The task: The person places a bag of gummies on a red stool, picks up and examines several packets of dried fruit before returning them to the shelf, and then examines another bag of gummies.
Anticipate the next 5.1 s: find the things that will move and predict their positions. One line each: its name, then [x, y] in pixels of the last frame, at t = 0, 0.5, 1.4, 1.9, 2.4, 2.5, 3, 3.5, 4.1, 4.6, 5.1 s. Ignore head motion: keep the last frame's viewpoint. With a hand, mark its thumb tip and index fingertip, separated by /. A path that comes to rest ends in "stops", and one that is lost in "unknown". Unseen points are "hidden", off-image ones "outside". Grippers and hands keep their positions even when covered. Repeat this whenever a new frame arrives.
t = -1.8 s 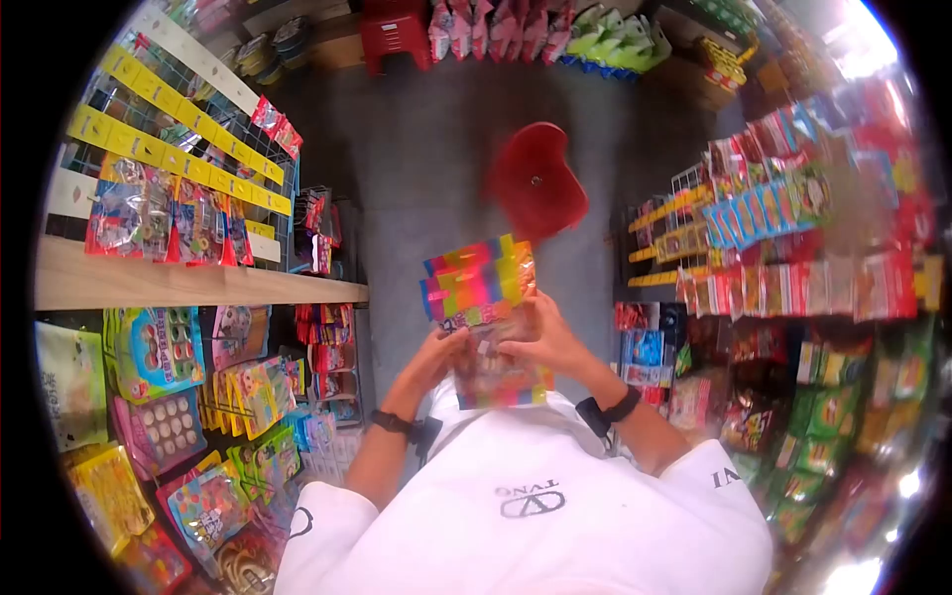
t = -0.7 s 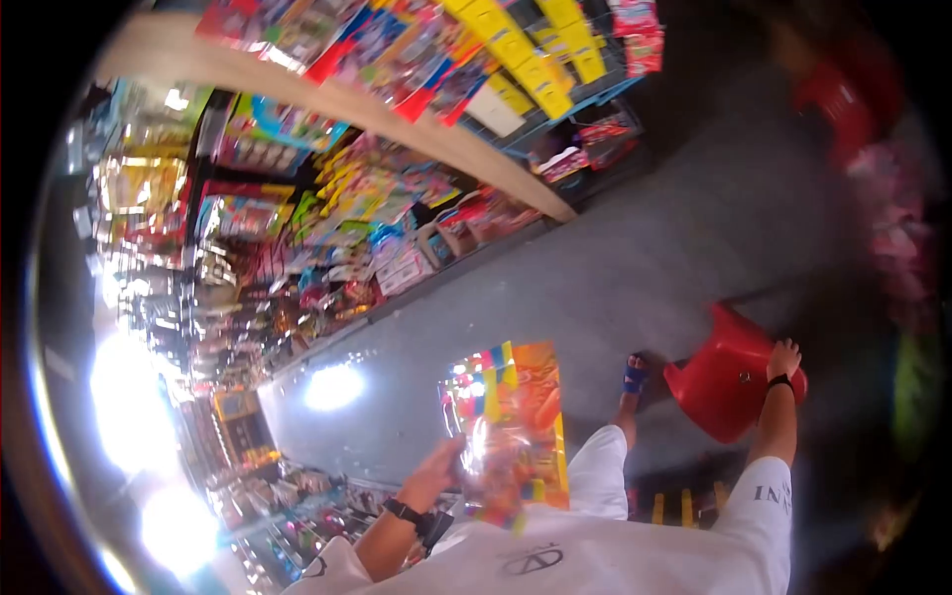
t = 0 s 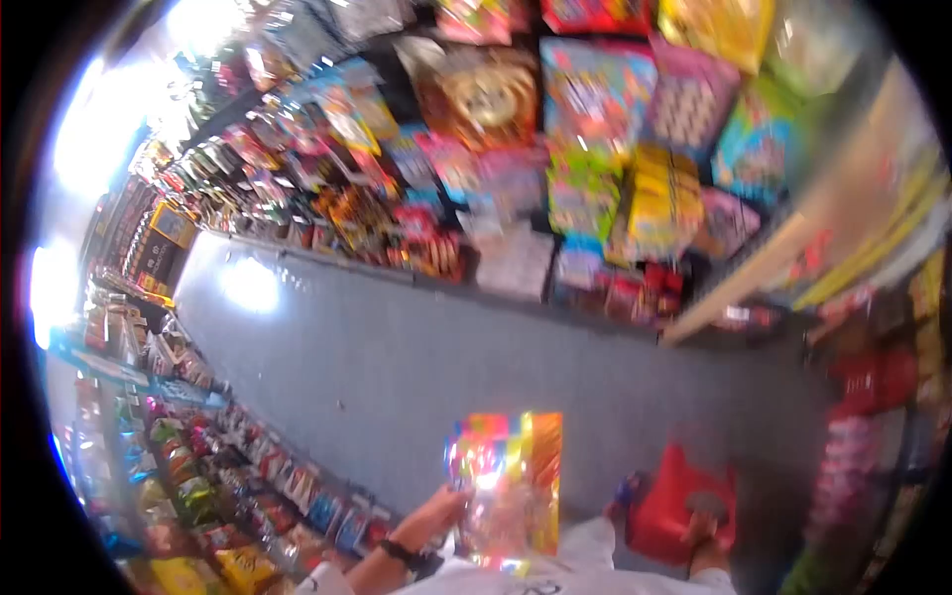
red plastic stool: [681, 506] [561, 406] [406, 342] [404, 349] [412, 346] stops
bunch of rainbow-colored gummy bags: [506, 485] [371, 432] [283, 380] [321, 361] [363, 354] [371, 350] [398, 347] [326, 341] stops
left hand: [471, 489]/[478, 490] [321, 445]/[334, 449] [245, 359]/[257, 361] [300, 340]/[300, 350] [351, 342]/[351, 348] [361, 342]/[362, 348] [388, 340]/[388, 341] [361, 362]/[361, 355] [293, 354]/[298, 353] [301, 367]/[304, 371] [287, 380]/[288, 385]
right hand: [690, 523]/[698, 504] [579, 444]/[590, 421] [404, 334]/[412, 345] [410, 339]/[419, 348] [378, 323]/[394, 318] [378, 338]/[392, 343] [400, 336]/[406, 343] [390, 349]/[398, 352] [405, 344]/[415, 343] [426, 426]/[427, 431] [398, 396]/[405, 398]

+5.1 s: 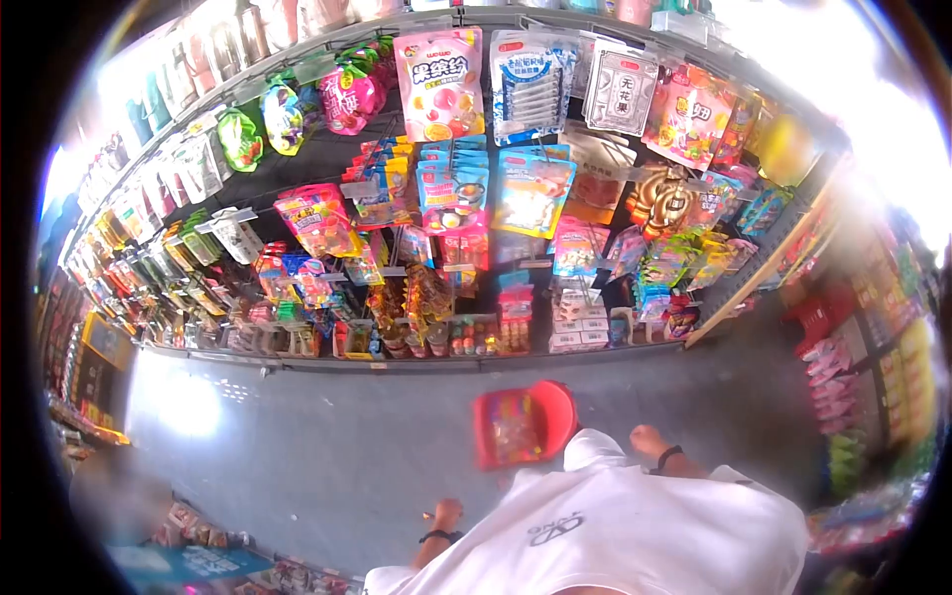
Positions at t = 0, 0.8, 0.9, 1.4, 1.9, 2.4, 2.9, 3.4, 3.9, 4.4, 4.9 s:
white dried fig packet: [620, 89] [620, 89] [620, 89] [620, 89] [620, 89] [620, 89] [620, 89] [620, 89] [624, 91] [634, 100] [662, 113]
left hand: [459, 502]/[462, 507] [456, 509]/[461, 513] [455, 503]/[459, 507] [495, 439]/[492, 438] [524, 351]/[522, 349] [502, 282]/[504, 272] [505, 194]/[512, 184] [568, 136]/[574, 124] [611, 112]/[591, 89] [627, 109]/[611, 96] [642, 133]/[629, 138]
right hand: [631, 437]/[631, 438] [607, 421]/[608, 424] [608, 418]/[608, 421] [588, 320]/[587, 319] [571, 265]/[566, 266] [563, 240]/[568, 228] [584, 190]/[589, 178] [652, 117]/[655, 106] [647, 116]/[646, 113] [659, 120]/[650, 117] [686, 136]/[685, 133]

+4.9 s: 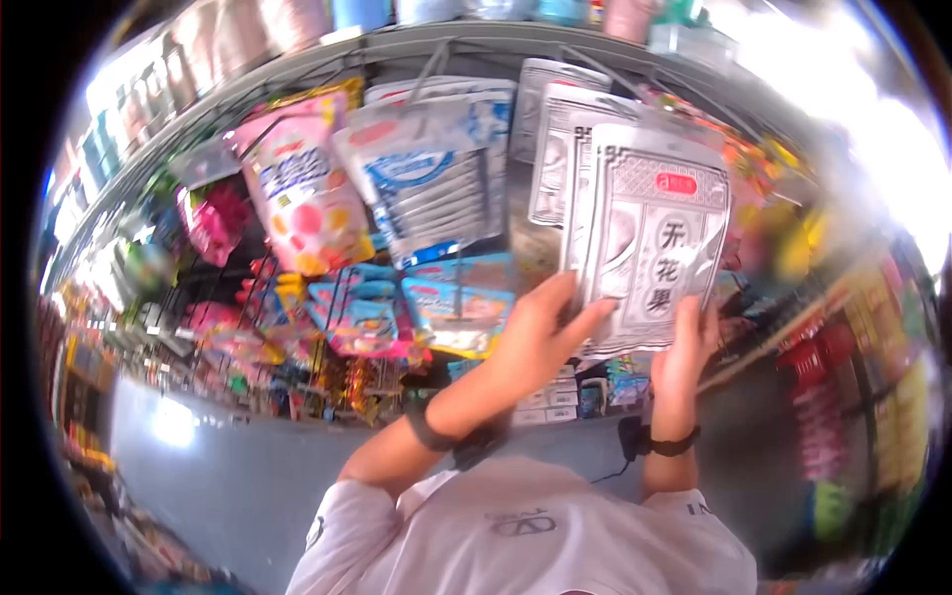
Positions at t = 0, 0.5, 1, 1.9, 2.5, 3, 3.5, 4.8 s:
white dried fig packet: [657, 245] [658, 299] [665, 325] [436, 371] [530, 422] [651, 414] [636, 461] [580, 420]
white dried fig packet: [588, 238] [580, 258] [465, 285] [293, 368] [323, 407] [546, 447] [565, 442] [447, 435]
left hand: [609, 312]/[584, 312] [587, 330]/[579, 292] [440, 313]/[443, 299] [276, 399]/[239, 375] [310, 456]/[264, 431] [522, 484]/[473, 450] [535, 473]/[542, 454] [437, 496]/[422, 469]
right hand: [691, 296]/[691, 276] [638, 354]/[641, 339] [645, 373]/[654, 354] [480, 489]/[454, 458] [578, 525]/[586, 507] [672, 427]/[658, 409] [606, 454]/[565, 446] [590, 476]/[579, 438]

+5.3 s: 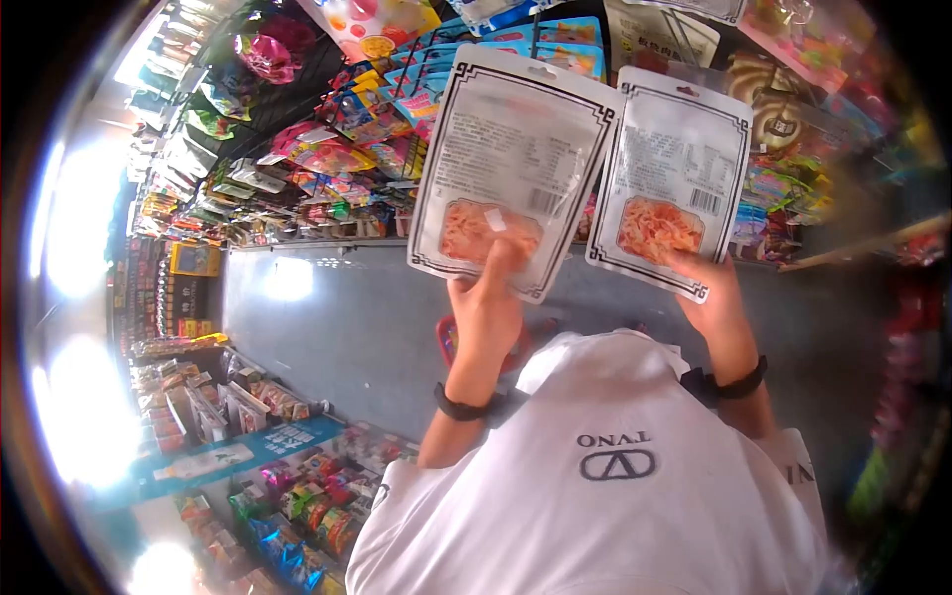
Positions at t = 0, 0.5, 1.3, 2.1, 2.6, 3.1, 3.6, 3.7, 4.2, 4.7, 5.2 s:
white dried fig packet: [671, 183] [688, 172] [707, 178] [712, 187] [712, 173] [712, 172] [573, 169] [556, 192] [627, 217] [675, 202] [687, 183]
white dried fig packet: [513, 173] [608, 192] [571, 204] [558, 192] [659, 194] [553, 195] [495, 139] [562, 108] [533, 190] [519, 209] [511, 205]
left hand: [499, 248]/[486, 221] [545, 281]/[549, 265] [551, 279]/[556, 269] [548, 270]/[547, 260] [617, 300]/[623, 236] [554, 261]/[541, 240] [592, 271]/[580, 229] [593, 274]/[577, 227] [575, 264]/[567, 240] [534, 259]/[527, 245] [503, 257]/[502, 239]
right hand: [679, 258]/[665, 217] [654, 242]/[651, 222] [716, 218]/[712, 205] [727, 232]/[722, 216] [673, 257]/[666, 219] [717, 224]/[708, 203] [608, 271]/[630, 195] [596, 291]/[602, 214] [653, 251]/[654, 224] [695, 228]/[698, 211] [712, 222]/[706, 216]

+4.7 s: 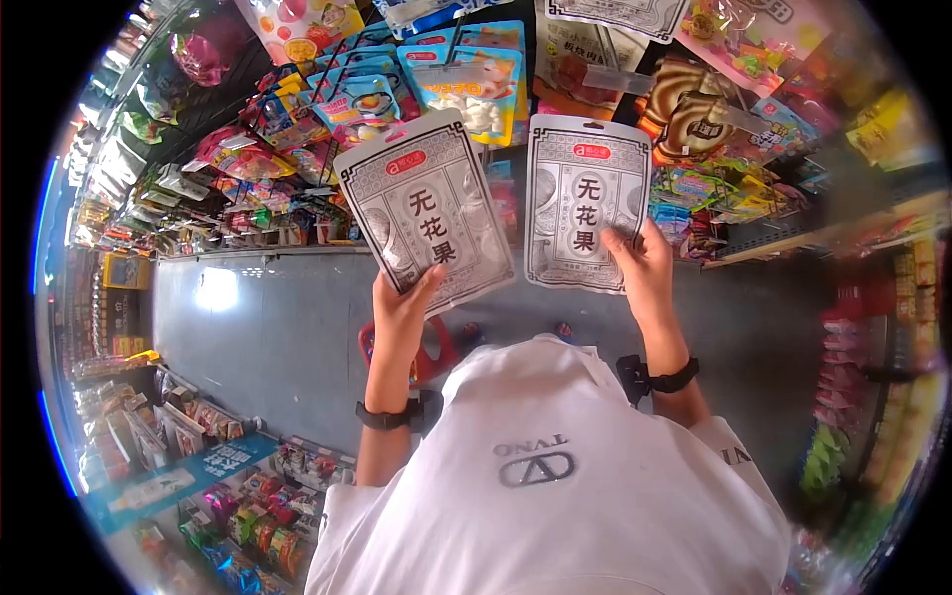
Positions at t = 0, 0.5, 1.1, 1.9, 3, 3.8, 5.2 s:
white dried fig packet: [586, 205] [599, 186] [652, 216] [692, 233] [404, 229] [424, 146] outside
white dried fig packet: [425, 216] [418, 212] [315, 290] [460, 238] [418, 215] [451, 123] outside
left hand: [440, 267]/[434, 253] [410, 265]/[409, 247] [369, 258]/[374, 280] [416, 228]/[440, 225] [386, 243]/[397, 237] [436, 206]/[433, 184] [528, 47]/[525, 26]
right hand: [606, 231]/[610, 213] [624, 224]/[619, 218] [670, 228]/[656, 216] [693, 224]/[655, 242] [414, 252]/[442, 230] [534, 152]/[553, 118] [654, 22]/outside

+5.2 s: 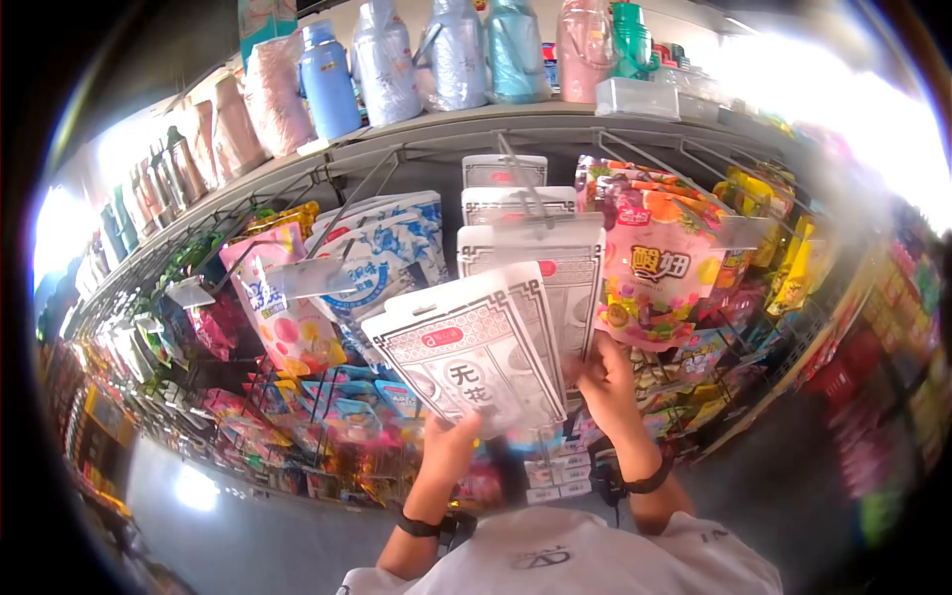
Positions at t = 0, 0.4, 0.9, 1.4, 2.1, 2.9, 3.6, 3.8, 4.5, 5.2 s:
white dried fig packet: [464, 364] [433, 391] [428, 468] [418, 550] outside outside hidden hidden hidden [157, 543]
white dried fig packet: [498, 342] [467, 362] [447, 440] [425, 534] outside outside hidden hidden hidden [156, 539]
left hand: [474, 412]/[471, 387] [453, 436]/[450, 413] [455, 504]/[444, 486] [428, 594]/[423, 575] outside outside unknown
right hand: [566, 367]/[572, 335] [568, 362]/[594, 325] [560, 348]/[582, 319] [474, 573]/[459, 552] outside outside unknown

